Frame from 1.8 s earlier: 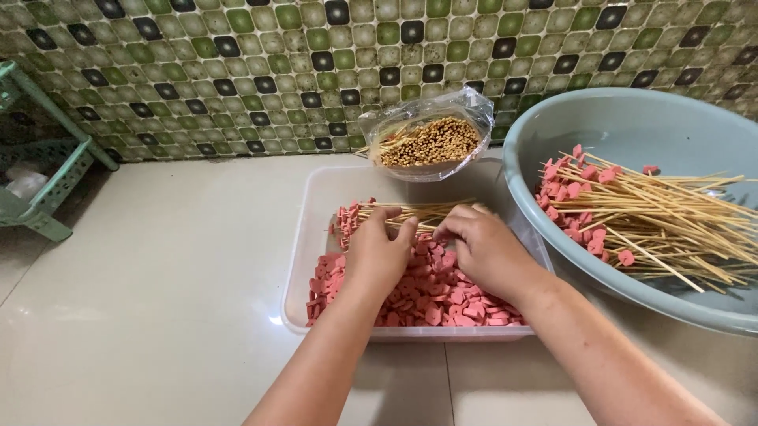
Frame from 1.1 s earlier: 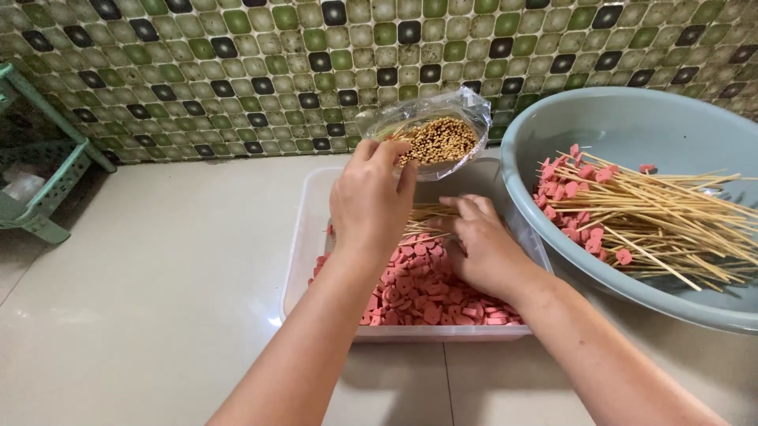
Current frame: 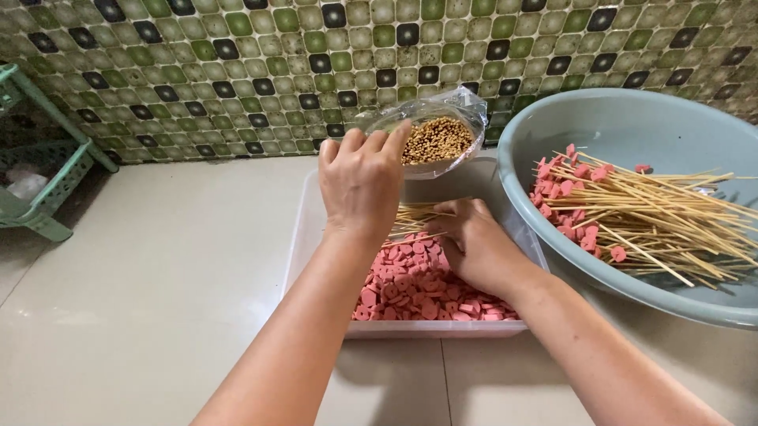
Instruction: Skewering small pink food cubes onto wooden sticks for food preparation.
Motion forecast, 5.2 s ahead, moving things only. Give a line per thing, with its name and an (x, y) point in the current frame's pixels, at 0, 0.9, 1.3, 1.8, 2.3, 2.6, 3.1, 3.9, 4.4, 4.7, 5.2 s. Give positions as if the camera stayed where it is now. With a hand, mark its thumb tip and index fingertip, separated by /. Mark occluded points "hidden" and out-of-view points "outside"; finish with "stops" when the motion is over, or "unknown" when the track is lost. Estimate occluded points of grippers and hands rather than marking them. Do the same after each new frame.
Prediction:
wooden skewer: hidden (425, 201) (437, 196) (423, 230) (417, 230) (419, 231) (421, 233) (417, 229) (418, 216) (411, 217) (404, 221)
left hand: (389, 140)/(406, 129) (488, 279)/(474, 269) (480, 291)/(463, 271) (474, 292)/(462, 277) (455, 288)/(448, 283) (454, 289)/(448, 284) (454, 280)/(447, 273) (412, 257)/(424, 259) (384, 239)/(399, 233) (373, 230)/(372, 216) (358, 216)/(355, 203)
right hand: (447, 244)/(429, 236) (441, 221)/(433, 210) (454, 217)/(447, 211) (439, 233)/(439, 238) (444, 236)/(442, 236) (444, 238)/(443, 237) (441, 237)/(442, 238) (443, 237)/(447, 238) (452, 230)/(448, 230) (458, 230)/(434, 224) (457, 239)/(433, 230)

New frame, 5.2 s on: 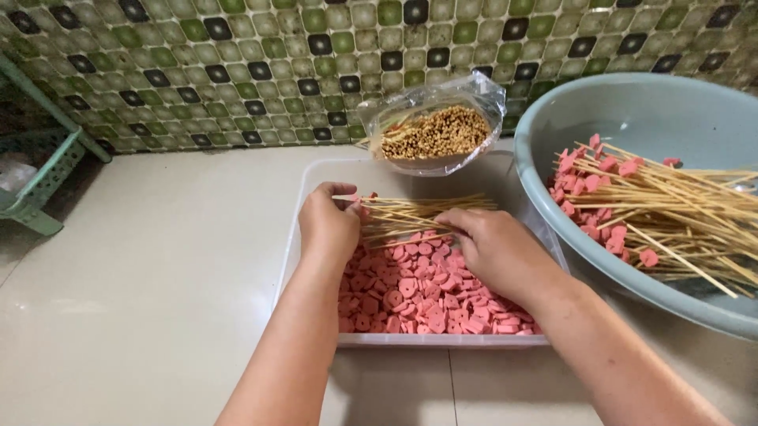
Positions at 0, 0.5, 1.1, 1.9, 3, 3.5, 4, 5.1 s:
wooden skewer: hidden hidden hidden hidden hidden (432, 204) (443, 199) (416, 198)
left hand: (358, 209)/(356, 195) (353, 205)/(344, 186) (366, 208)/(347, 172) (381, 201)/(372, 182) (396, 167)/(385, 165) (453, 231)/(451, 240) (434, 222)/(460, 237) (367, 253)/(371, 253)
right hand: (466, 235)/(440, 226) (469, 234)/(439, 226) (464, 230)/(444, 228) (458, 238)/(444, 223) (451, 239)/(445, 240) (472, 199)/(448, 191) (468, 200)/(448, 192) (463, 202)/(441, 170)

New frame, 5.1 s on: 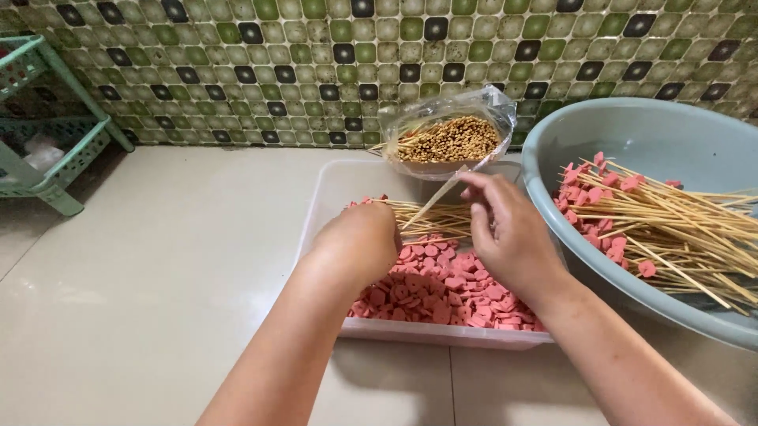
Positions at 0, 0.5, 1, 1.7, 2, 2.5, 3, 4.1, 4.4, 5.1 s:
wooden skewer: (431, 202) (418, 219) hidden hidden hidden (440, 225) (420, 207) (416, 218) (424, 221) hidden
small pink food piece: hidden hidden hidden hidden hidden hidden (377, 210) (363, 194) (371, 197) hidden
left hand: (381, 252)/(384, 253) (360, 234)/(368, 240) (431, 279)/(433, 280) (437, 280)/(447, 281) (440, 292)/(451, 277) (447, 269)/(458, 273) (386, 222)/(384, 227) (358, 202)/(361, 196) (366, 209)/(368, 198) (389, 229)/(392, 231)
right hand: (476, 208)/(457, 177) (432, 238)/(427, 209) (475, 247)/(439, 239) (484, 247)/(451, 240) (481, 248)/(454, 244) (478, 238)/(457, 244) (473, 235)/(446, 216) (467, 238)/(450, 239) (469, 242)/(452, 238) (466, 245)/(444, 233)

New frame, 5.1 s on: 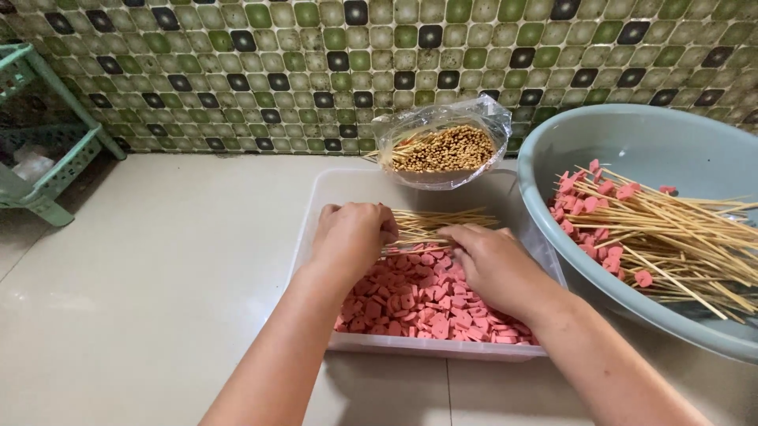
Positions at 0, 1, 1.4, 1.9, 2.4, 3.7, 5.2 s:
wooden skewer: hidden hidden hidden (417, 188) (439, 220) (430, 234) (422, 231)
left hand: (385, 238)/(388, 239) (397, 175)/(390, 172) (390, 160)/(389, 166) (449, 212)/(449, 203) (508, 318)/(512, 313) (441, 275)/(456, 269) (443, 280)/(452, 273)
right hand: (463, 254)/(441, 241) (460, 259)/(444, 256) (457, 257)/(441, 254) (460, 233)/(439, 231) (459, 249)/(444, 227) (454, 250)/(440, 248) (455, 245)/(436, 237)

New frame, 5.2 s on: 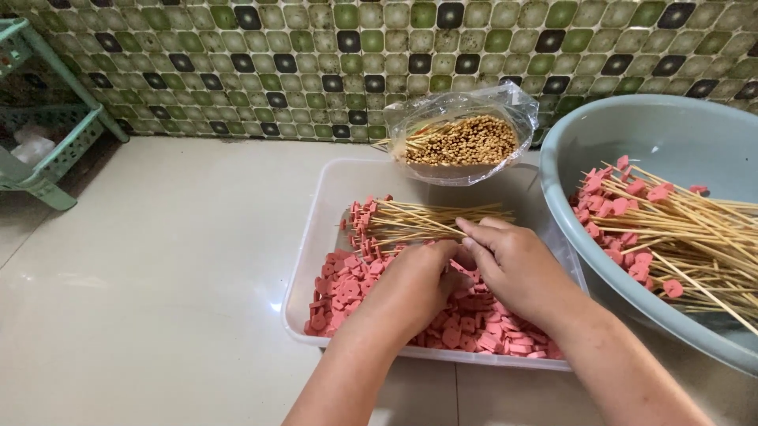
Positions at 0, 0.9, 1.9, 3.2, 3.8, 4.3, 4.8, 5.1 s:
left hand: (458, 281)/(468, 273) (388, 213)/(383, 202) (376, 203)/(366, 186) (438, 248)/(432, 247) (443, 154)/(439, 149) (422, 146)/(429, 146) (497, 189)/(479, 187) (555, 296)/(540, 296)
right hand: (472, 243)/(451, 233) (466, 250)/(440, 219) (478, 255)/(444, 225) (489, 245)/(457, 255) (477, 242)/(458, 232) (475, 247)/(450, 239) (485, 214)/(468, 215) (488, 211)/(470, 208)

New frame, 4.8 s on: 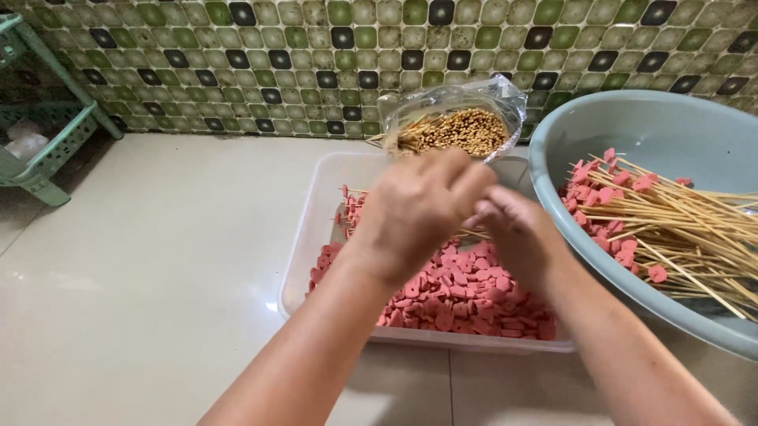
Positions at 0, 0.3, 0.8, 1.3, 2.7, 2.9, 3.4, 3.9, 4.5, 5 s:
wooden skewer: hidden (448, 199) (451, 186) (445, 162) (428, 191) (417, 200) (414, 204) (415, 201) (420, 197) (422, 199)
small pink food piece: hidden hidden hidden hidden hidden hidden (357, 177) (360, 174) (369, 170) (373, 174)
left hand: (484, 181)/(466, 178) (538, 281)/(524, 281) (480, 317)/(459, 290) (465, 316)/(462, 305) (411, 213)/(410, 195) (381, 192)/(379, 178) (354, 182)/(351, 169) (359, 181)/(351, 166) (376, 185)/(360, 158) (365, 194)/(372, 168)
right hand: (474, 206)/(458, 208) (476, 203)/(460, 202) (481, 217)/(466, 198) (478, 205)/(468, 194) (472, 223)/(451, 198) (474, 234)/(437, 211) (470, 240)/(436, 218) (473, 235)/(437, 210) (474, 230)/(439, 204) (473, 226)/(440, 205)

